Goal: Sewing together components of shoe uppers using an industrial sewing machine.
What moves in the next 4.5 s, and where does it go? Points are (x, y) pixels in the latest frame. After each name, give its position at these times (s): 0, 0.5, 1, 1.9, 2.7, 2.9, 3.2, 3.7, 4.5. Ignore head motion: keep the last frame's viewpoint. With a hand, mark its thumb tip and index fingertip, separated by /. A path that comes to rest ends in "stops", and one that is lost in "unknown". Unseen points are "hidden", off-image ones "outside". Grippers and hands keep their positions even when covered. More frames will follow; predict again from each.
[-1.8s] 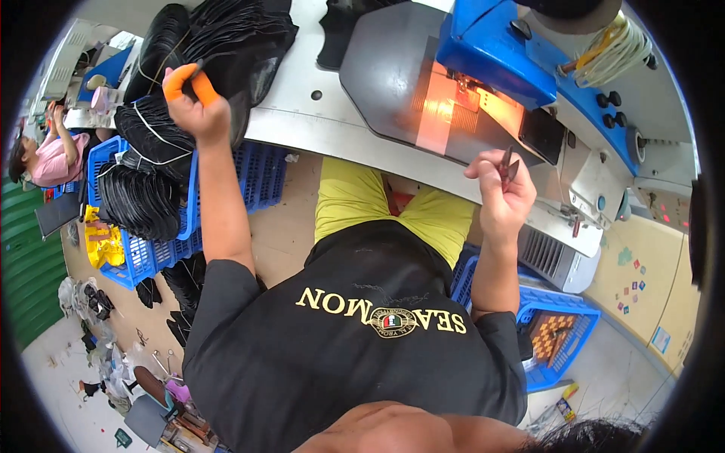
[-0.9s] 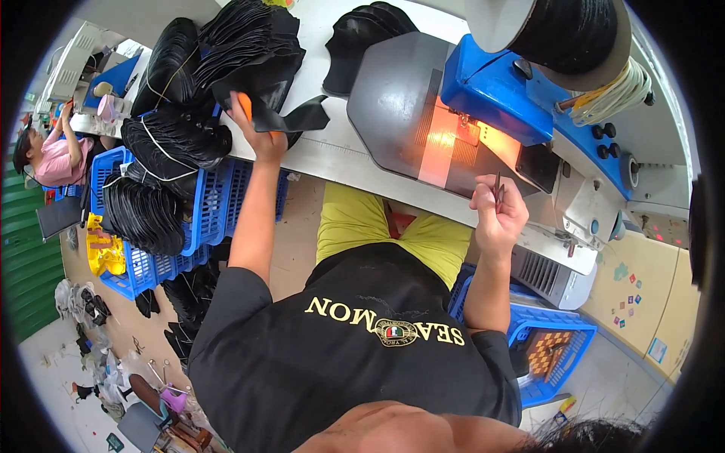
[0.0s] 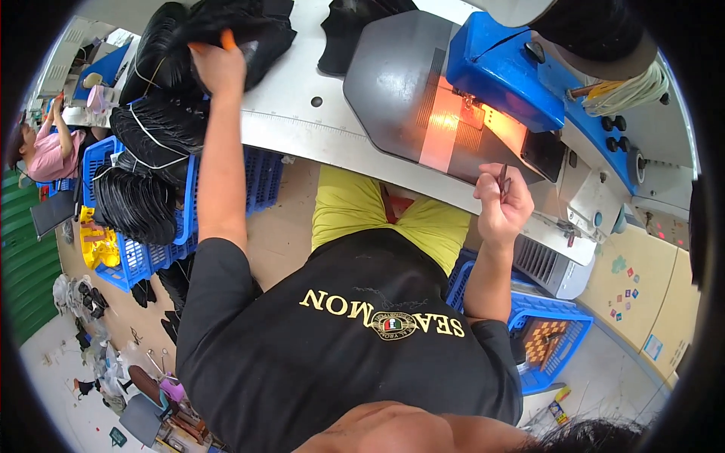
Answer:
black leather shoe upper: (232, 40) (253, 61) (253, 61) (253, 61) (253, 61) (246, 46) (239, 35) (272, 55) (272, 55)
black leather shoe upper: (349, 25) (349, 25) (355, 18) (376, 104) (374, 84) (374, 84) (374, 84) (374, 84) (399, 68)
red-handled thread snips: (503, 185) (497, 179) (492, 182) (493, 170) (461, 150) (463, 151) (463, 150) (458, 146) (473, 127)
left hand: (241, 29)/(207, 34) (338, 77)/(328, 50) (355, 57)/(356, 45) (403, 141)/(420, 126) (281, 70)/(226, 67) (263, 39)/(203, 42) (250, 35)/(202, 45) (317, 111)/(315, 96) (407, 92)/(438, 89)
right hand: (486, 177)/(483, 169) (478, 169)/(476, 167) (473, 169)/(472, 168) (482, 175)/(483, 164) (456, 156)/(469, 153) (456, 155)/(470, 150) (457, 155)/(471, 151) (453, 153)/(468, 150) (467, 130)/(480, 128)

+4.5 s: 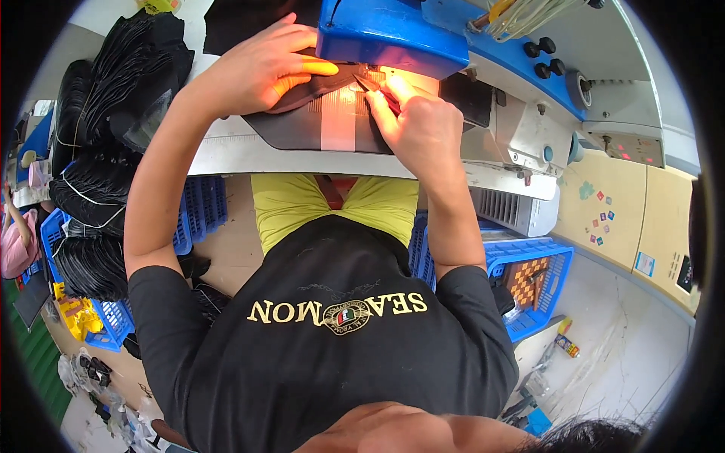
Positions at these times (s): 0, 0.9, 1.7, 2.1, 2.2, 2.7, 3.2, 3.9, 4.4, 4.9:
black leather shoe upper: (283, 57) (289, 53) (294, 55) (289, 52) (285, 52) (269, 58) (289, 79) (279, 66) (265, 57) (260, 61)
red-handled thread snips: (378, 93) (398, 105) (397, 104) (396, 104) (395, 104) (392, 109) (379, 120) (384, 107) stops
left hand: (298, 79)/(330, 64) (287, 57)/(305, 48) (297, 61)/(318, 50) (294, 63)/(321, 52) (292, 64)/(323, 53) (312, 88)/(334, 69) (331, 104)/(346, 72) (312, 87)/(331, 62) (311, 71)/(307, 43) (312, 70)/(301, 46)
right hand: (372, 98)/(387, 92) (391, 111)/(406, 103) (389, 111)/(406, 102) (388, 112)/(409, 103) (388, 113)/(408, 104) (386, 116)/(403, 105) (373, 124)/(393, 126) (380, 115)/(390, 105) (379, 113)/(388, 100) (378, 111)/(392, 108)

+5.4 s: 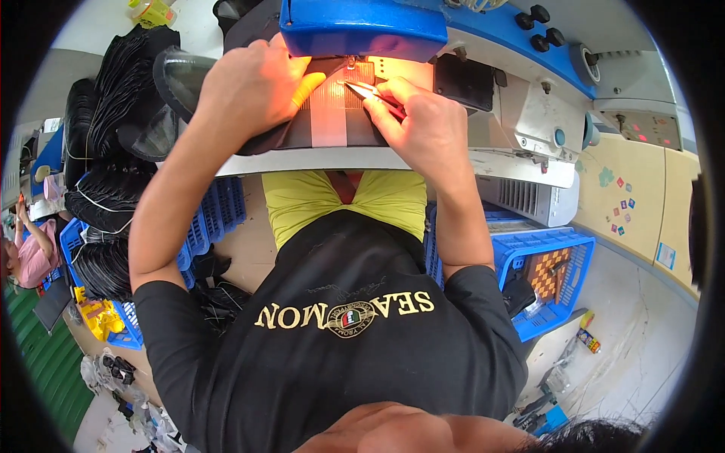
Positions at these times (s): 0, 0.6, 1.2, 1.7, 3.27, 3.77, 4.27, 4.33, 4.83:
black leather shoe upper: (244, 93) (242, 89) (241, 115) (240, 111) (251, 105) (257, 103) (259, 96) (266, 91) (268, 108)
red-handled thread snips: (375, 97) (374, 96) (363, 92) (366, 84) hidden hidden hidden hidden (365, 101)
left hand: (313, 79)/(286, 72) (321, 65)/(295, 51) (309, 95)/(289, 60) (316, 92)/(297, 71) (281, 149)/(304, 118) (292, 144)/(310, 121) (294, 128)/(311, 104) (299, 123)/(317, 99) (305, 155)/(325, 132)
right hand: (373, 105)/(383, 93) (371, 105)/(382, 92) (357, 102)/(376, 83) (370, 99)/(382, 81) unknown

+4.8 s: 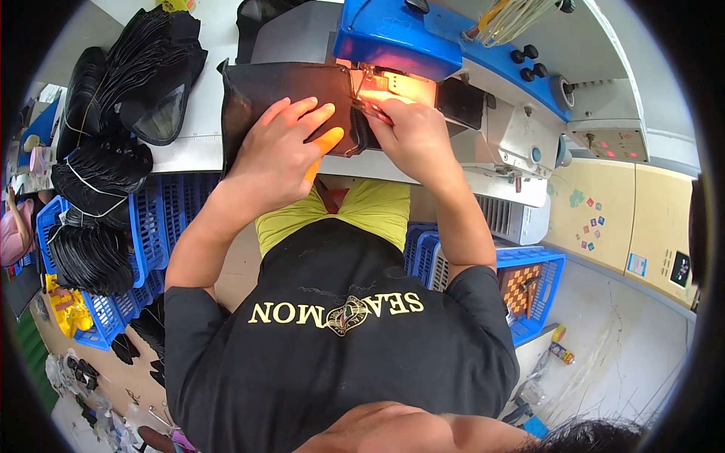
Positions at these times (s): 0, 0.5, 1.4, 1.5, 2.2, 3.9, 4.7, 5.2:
black leather shoe upper: (285, 104) (285, 104) (284, 72) (285, 70) (296, 55) (289, 65) (294, 72) (296, 74)
red-handled thread snips: (372, 111) (355, 94) hidden hidden (400, 108) outside (348, 97) (356, 124)
left hand: (313, 153)/(334, 134) (312, 159)/(334, 135) (313, 106)/(331, 87) (313, 104)/(330, 85) (327, 83)/(345, 68) (316, 98)/(336, 86) (314, 100)/(338, 87) (321, 106)/(338, 88)
right hand: (368, 118)/(365, 101) (354, 102)/(352, 80) unknown

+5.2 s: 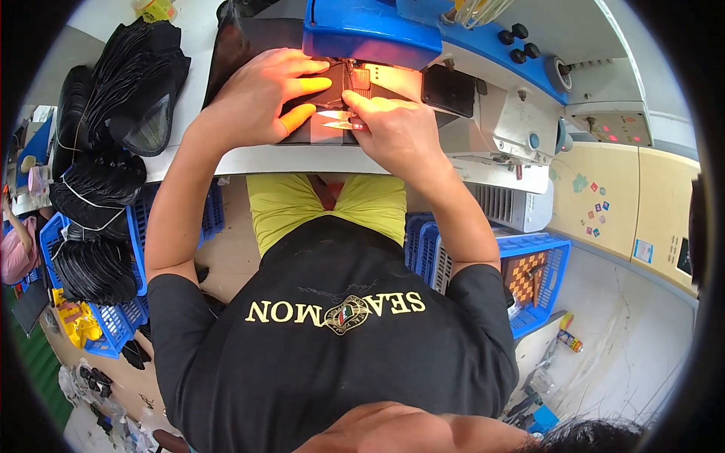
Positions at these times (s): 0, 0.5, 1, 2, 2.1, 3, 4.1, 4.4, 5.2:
black leather shoe upper: (278, 74) (281, 68) (281, 64) (264, 61) (265, 61) (261, 65) (261, 95) (259, 83) (246, 105)
red-handled thread snips: (343, 120) (343, 117) (345, 114) (346, 120) (346, 120) (348, 121) (345, 122) (345, 120) (339, 78)
left hand: (305, 104)/(322, 84) (306, 96)/(319, 79) (285, 85)/(320, 69) (293, 73)/(304, 50) (295, 74)/(303, 49) (297, 73)/(287, 54) (318, 85)/(296, 68) (318, 71)/(287, 65) (296, 93)/(284, 64)
right hand: (354, 122)/(347, 96) (352, 120)/(345, 97) (352, 122)/(344, 94) (359, 125)/(348, 98) (360, 126)/(348, 100) (361, 126)/(348, 103) (351, 125)/(353, 113) (356, 123)/(349, 103) (337, 88)/(354, 84)

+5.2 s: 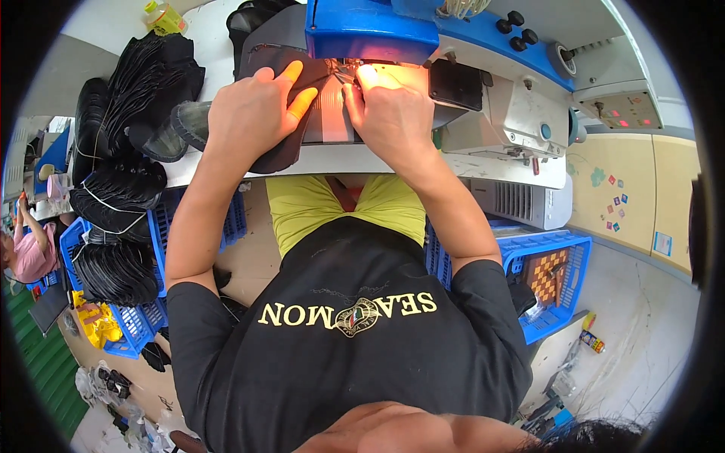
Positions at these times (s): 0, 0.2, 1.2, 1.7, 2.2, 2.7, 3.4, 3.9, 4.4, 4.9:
black leather shoe upper: (258, 108) (261, 116) (279, 168) (155, 119) (140, 105) (121, 102) (113, 98) (162, 111) stops
red-handled thread snips: (348, 79) (361, 87) (352, 192) (521, 178) (523, 279) (509, 278) (494, 267) (504, 270) (526, 267) (445, 199)
left hand: (308, 95)/(294, 69) (307, 111)/(297, 82) (273, 168)/(262, 151) (165, 105)/(122, 137) (147, 97)/(123, 94) (135, 112)/(102, 128) (123, 101)/(101, 124) (271, 169)/(253, 151) (315, 206)/(314, 190) (272, 95)/(253, 81)
right hand: (347, 89)/(362, 84) (356, 102)/(372, 94) (342, 190)/(327, 180) (505, 175)/(496, 164) (513, 273)/(514, 275) (503, 272)/(500, 283) (486, 271)/(491, 282) (498, 271)/(498, 283) (530, 269)/(522, 273) (437, 203)/(445, 212)

